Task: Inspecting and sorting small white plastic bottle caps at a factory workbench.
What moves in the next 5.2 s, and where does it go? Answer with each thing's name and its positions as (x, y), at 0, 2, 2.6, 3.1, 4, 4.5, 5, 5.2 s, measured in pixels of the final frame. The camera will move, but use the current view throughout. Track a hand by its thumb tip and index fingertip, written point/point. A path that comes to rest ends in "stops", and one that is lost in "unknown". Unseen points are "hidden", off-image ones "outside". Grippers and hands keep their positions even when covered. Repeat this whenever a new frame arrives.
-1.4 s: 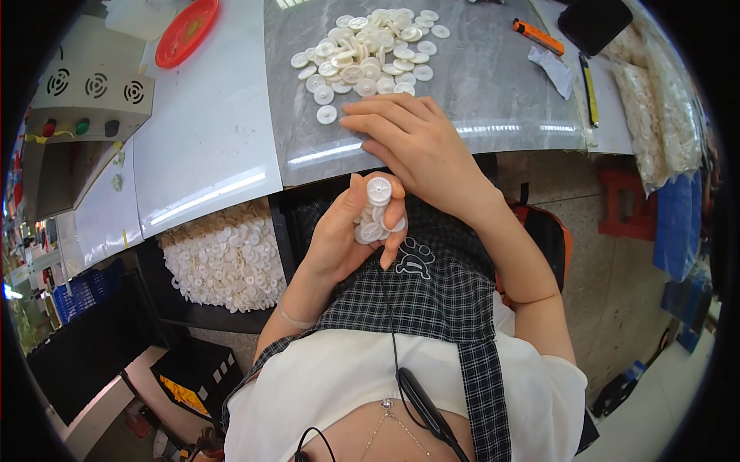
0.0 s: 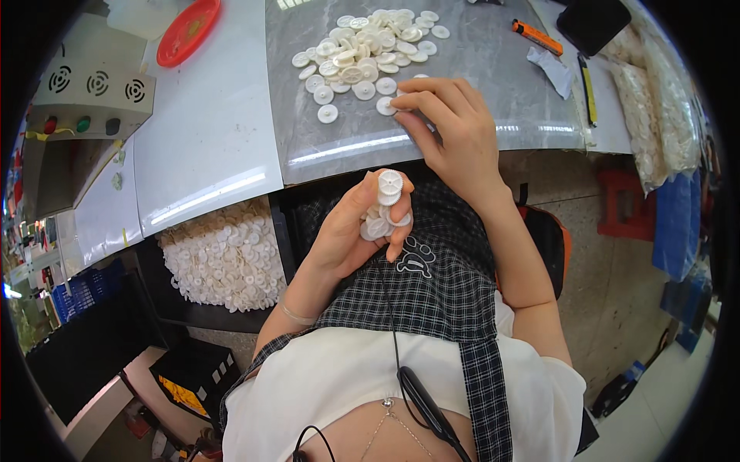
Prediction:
handful of white plastic caps: (384, 208) hidden (235, 333) hidden hidden hidden hidden hidden
white plastic cap: hidden hidden (330, 110) (311, 101) (289, 8) (291, 23) (311, 16) (312, 21)
left hand: (358, 171)/(410, 187) (351, 167)/(390, 148) (335, 130)/(354, 127) (308, 113)/(335, 98) (280, 6)/(306, 6) (287, 21)/(311, 21) (303, 21)/(318, 15) (310, 30)/(320, 18)
right hand: (406, 117)/(404, 104) (386, 175)/(375, 159) (227, 344)/(215, 330) outside (480, 91)/(490, 90) (480, 110)/(489, 103) (486, 128)/(497, 120) (497, 120)/(506, 113)

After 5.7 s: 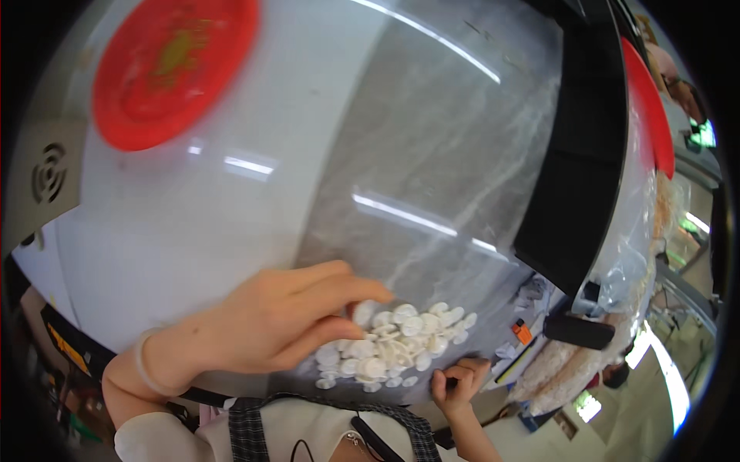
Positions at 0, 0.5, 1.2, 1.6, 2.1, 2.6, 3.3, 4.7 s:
white plastic cap: (363, 313) (372, 285) (367, 443) outside (352, 452) (339, 432) (324, 446) hidden
white plastic cap: hidden hidden hidden (430, 350) (428, 377) stops
left hand: (358, 336)/(384, 305) (355, 305)/(390, 276) (361, 451)/(384, 434) outside (354, 457)/(361, 445) (343, 441)/(349, 421) (340, 447)/(322, 442) (339, 415)/(359, 404)
right hand: (433, 371)/(448, 374) (431, 361)/(444, 366) (449, 361)/(463, 360) (438, 348)/(448, 339) (411, 384)/(427, 385) (362, 394)/(399, 390) (361, 387)/(386, 383) (371, 391)/(385, 397)

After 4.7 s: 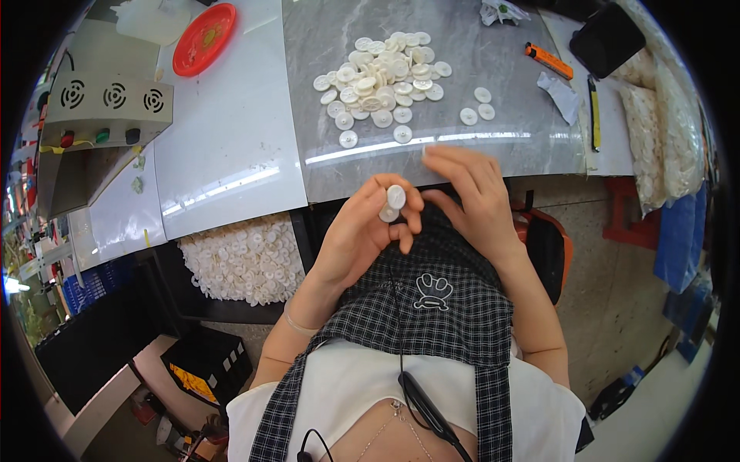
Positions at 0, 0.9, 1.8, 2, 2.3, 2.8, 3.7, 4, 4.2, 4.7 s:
bunch of white plastic caps: (392, 204) (383, 206) (392, 205) (390, 205) (401, 211) (404, 211) (415, 215) (407, 209) (405, 204) outside
white plastic cap: (402, 134) (420, 172) hidden hidden hidden hidden hidden hidden hidden hidden
white plastic cap: (468, 115) (468, 115) (460, 127) (437, 153) (442, 192) (409, 198) hidden hidden hidden hidden
white plastic cap: (486, 111) (486, 111) (486, 111) (486, 111) (486, 111) (481, 110) (420, 202) hidden hidden hidden
left hand: (377, 173)/(412, 178) (365, 175)/(405, 197) (373, 170)/(415, 196) (370, 170)/(412, 195) (387, 179)/(422, 197) (387, 176)/(431, 209) (398, 183)/(440, 215) (387, 176)/(430, 211) (388, 173)/(428, 207) outside
right hand: (439, 188)/(436, 157) (428, 194)/(425, 177) (464, 152)/(465, 133) (444, 186)/(443, 165) (441, 192)/(450, 173) (481, 145)/(482, 123) (442, 175)/(438, 155) (473, 132)/(472, 99) (456, 162)/(455, 126) (446, 171)/(444, 159)

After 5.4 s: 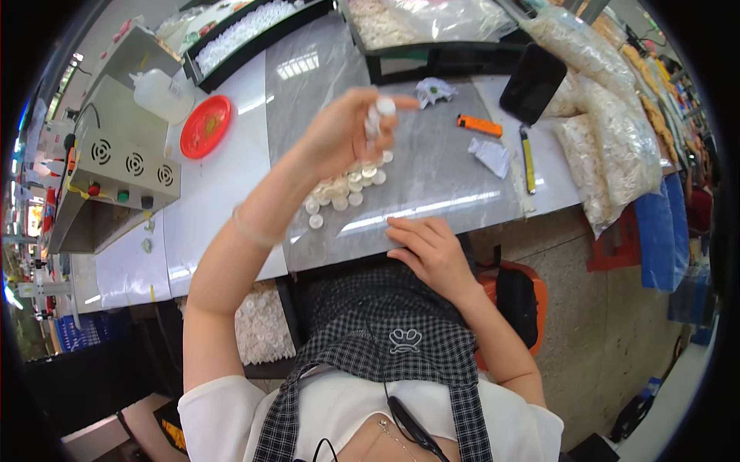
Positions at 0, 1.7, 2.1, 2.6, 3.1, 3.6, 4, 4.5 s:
bunch of white plastic caps: (379, 118) (350, 269) (349, 267) (360, 266) (354, 260) (350, 259) (349, 260) (341, 256)
white plastic cap: hidden hidden (387, 206) (387, 224) (365, 258) hidden hidden hidden
white plastic cap: hidden hidden hidden hidden (415, 208) (402, 233) (362, 255) hidden
left hand: (379, 93)/(416, 106) (334, 245)/(371, 260) (334, 244)/(369, 258) (343, 238)/(375, 247) (352, 265)/(374, 248) (352, 264)/(365, 238) (364, 270)/(365, 249) (353, 264)/(354, 244)
right hand: (398, 252)/(394, 233) (373, 182)/(368, 164) (385, 216)/(376, 193) (393, 237)/(394, 228) (411, 225)/(413, 210) (402, 244)/(412, 237) (388, 258)/(391, 250) (392, 225)/(389, 214)

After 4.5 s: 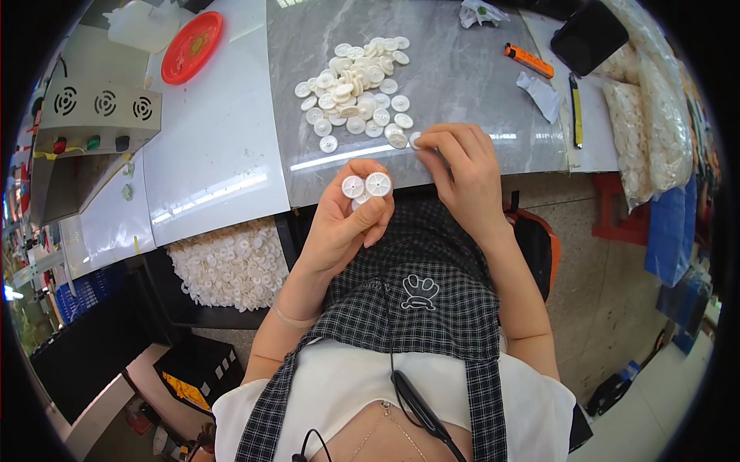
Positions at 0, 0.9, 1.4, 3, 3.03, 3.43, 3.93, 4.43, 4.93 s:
bunch of white plastic caps: (365, 189) (388, 207) (378, 208) (333, 178) (327, 177) (330, 202) (366, 224) (362, 211) (367, 215)
white plastic cap: hidden hidden hidden hidden hidden (394, 181) (385, 195) (375, 187) hidden
white plastic cap: hidden hidden hidden (390, 133) (390, 133) (390, 133) (390, 133) (391, 137) (376, 193)
left hand: (381, 201)/(382, 176) (368, 170)/(414, 199) (360, 171)/(406, 195) (309, 149)/(348, 157) (302, 146)/(342, 156) (318, 155)/(345, 173) (365, 182)/(396, 218) (353, 172)/(395, 188) (353, 172)/(392, 199)
right hand: (426, 156)/(424, 143) (412, 164)/(404, 153) (409, 159)/(412, 147) (385, 171)/(383, 158) (386, 172)/(385, 159) (402, 196)/(404, 185) (396, 184)/(397, 161) (400, 143)/(404, 133) (390, 170)/(397, 157)

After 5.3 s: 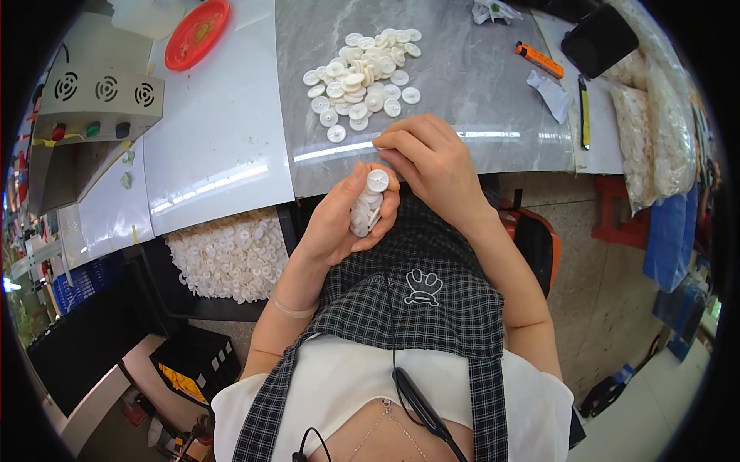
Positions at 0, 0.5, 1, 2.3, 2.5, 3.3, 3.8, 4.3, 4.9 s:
bunch of white plastic caps: (369, 204) (366, 203) (359, 198) (376, 208) (372, 205) (359, 192) (362, 178) (371, 201) (368, 187)
white plastic cap: (410, 95) (410, 95) (410, 95) (410, 95) (410, 95) (410, 95) (408, 112) (387, 168) (381, 161)
left hand: (352, 158)/(395, 187) (353, 161)/(392, 183) (350, 159)/(387, 177) (373, 182)/(405, 188) (362, 172)/(401, 182) (369, 167)/(391, 164) (383, 182)/(387, 168) (366, 160)/(395, 173) (355, 153)/(387, 181)
right hand: (388, 155)/(387, 142) (425, 148)/(408, 135) (411, 191)/(404, 179) (411, 157)/(414, 158) (383, 125)/(382, 111) (396, 174)/(392, 134) (420, 126)/(408, 112) (400, 153)/(399, 127) (386, 123)/(382, 112)

